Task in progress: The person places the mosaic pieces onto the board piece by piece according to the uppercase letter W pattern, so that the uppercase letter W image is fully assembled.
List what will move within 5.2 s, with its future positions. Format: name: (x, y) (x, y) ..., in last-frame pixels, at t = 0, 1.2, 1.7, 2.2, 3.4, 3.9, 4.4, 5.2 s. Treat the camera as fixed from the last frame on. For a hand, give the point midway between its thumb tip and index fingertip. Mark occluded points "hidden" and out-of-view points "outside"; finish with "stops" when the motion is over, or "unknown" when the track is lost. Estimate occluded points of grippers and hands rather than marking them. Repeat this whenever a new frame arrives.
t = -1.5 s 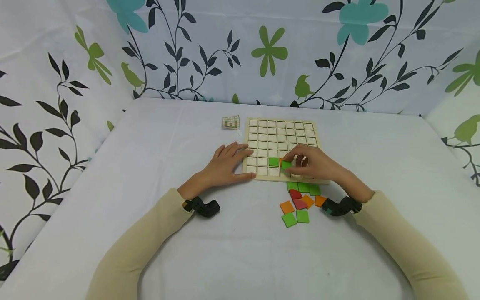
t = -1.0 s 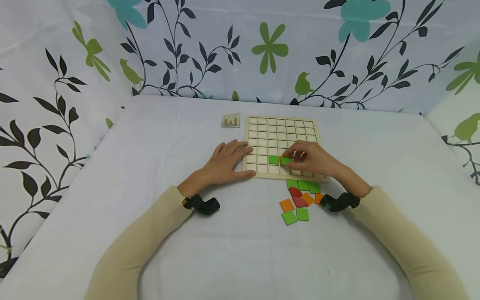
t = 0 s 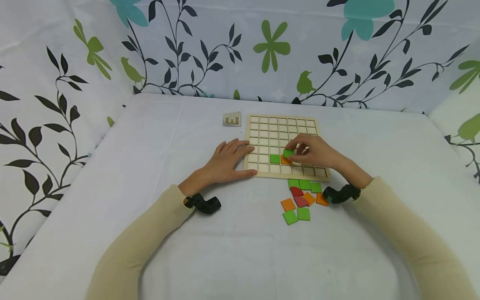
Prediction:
right hand: (284, 154) (280, 151) (280, 151) (280, 150) (283, 152) (283, 155) (281, 164) (277, 179)

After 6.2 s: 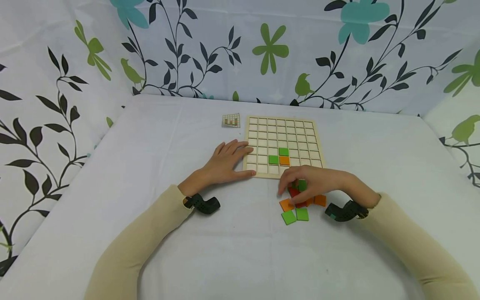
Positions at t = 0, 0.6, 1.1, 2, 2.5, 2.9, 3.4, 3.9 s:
orange square tile: (287, 205) (287, 204) (286, 204) (286, 201) (285, 195) (283, 190) (284, 185) (285, 181)
right hand: (281, 200) (282, 206) (281, 205) (282, 203) (282, 198) (280, 193) (281, 187) (282, 182)

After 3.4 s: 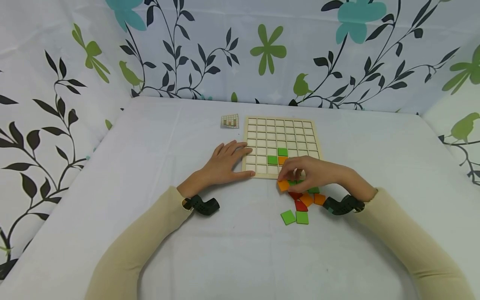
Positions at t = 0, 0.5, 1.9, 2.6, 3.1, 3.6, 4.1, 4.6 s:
orange square tile: (283, 185) (284, 181) (284, 165) (284, 158) (284, 155) (284, 153) (285, 148) (283, 145)
right hand: (280, 187) (281, 182) (282, 166) (282, 158) (282, 155) (281, 153) (282, 149) (280, 146)

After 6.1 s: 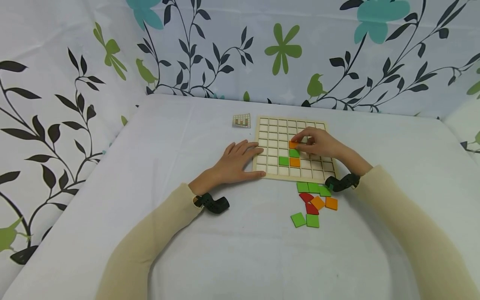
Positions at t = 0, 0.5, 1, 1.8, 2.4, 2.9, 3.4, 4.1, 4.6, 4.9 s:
right hand: (291, 145) (293, 145) (294, 150) (295, 160) (296, 170) (298, 179) (300, 187) (301, 191) stops

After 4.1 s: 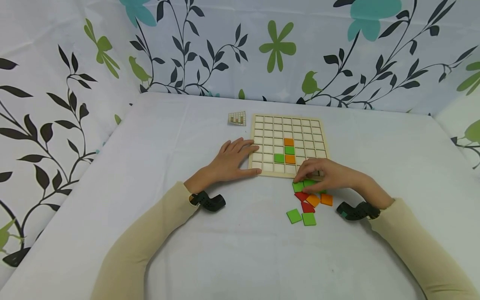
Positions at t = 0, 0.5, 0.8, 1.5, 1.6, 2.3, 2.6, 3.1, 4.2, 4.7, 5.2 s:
green square tile: (298, 187) (298, 187) (298, 188) (300, 184) (300, 183) (300, 176) (302, 173) (302, 167) (302, 160) stops
right hand: (296, 188) (295, 189) (294, 190) (296, 187) (296, 186) (297, 177) (297, 173) (297, 169) (297, 160) stops

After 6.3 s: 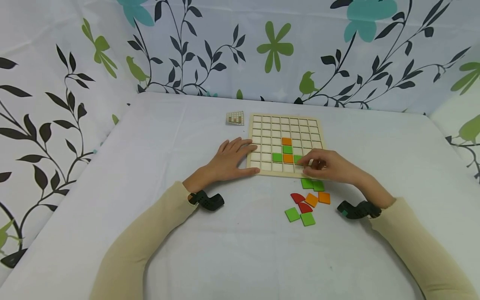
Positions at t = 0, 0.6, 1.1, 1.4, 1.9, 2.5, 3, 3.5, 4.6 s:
right hand: (297, 169) (297, 177) (295, 189) (294, 196) (291, 198) (292, 198) stops

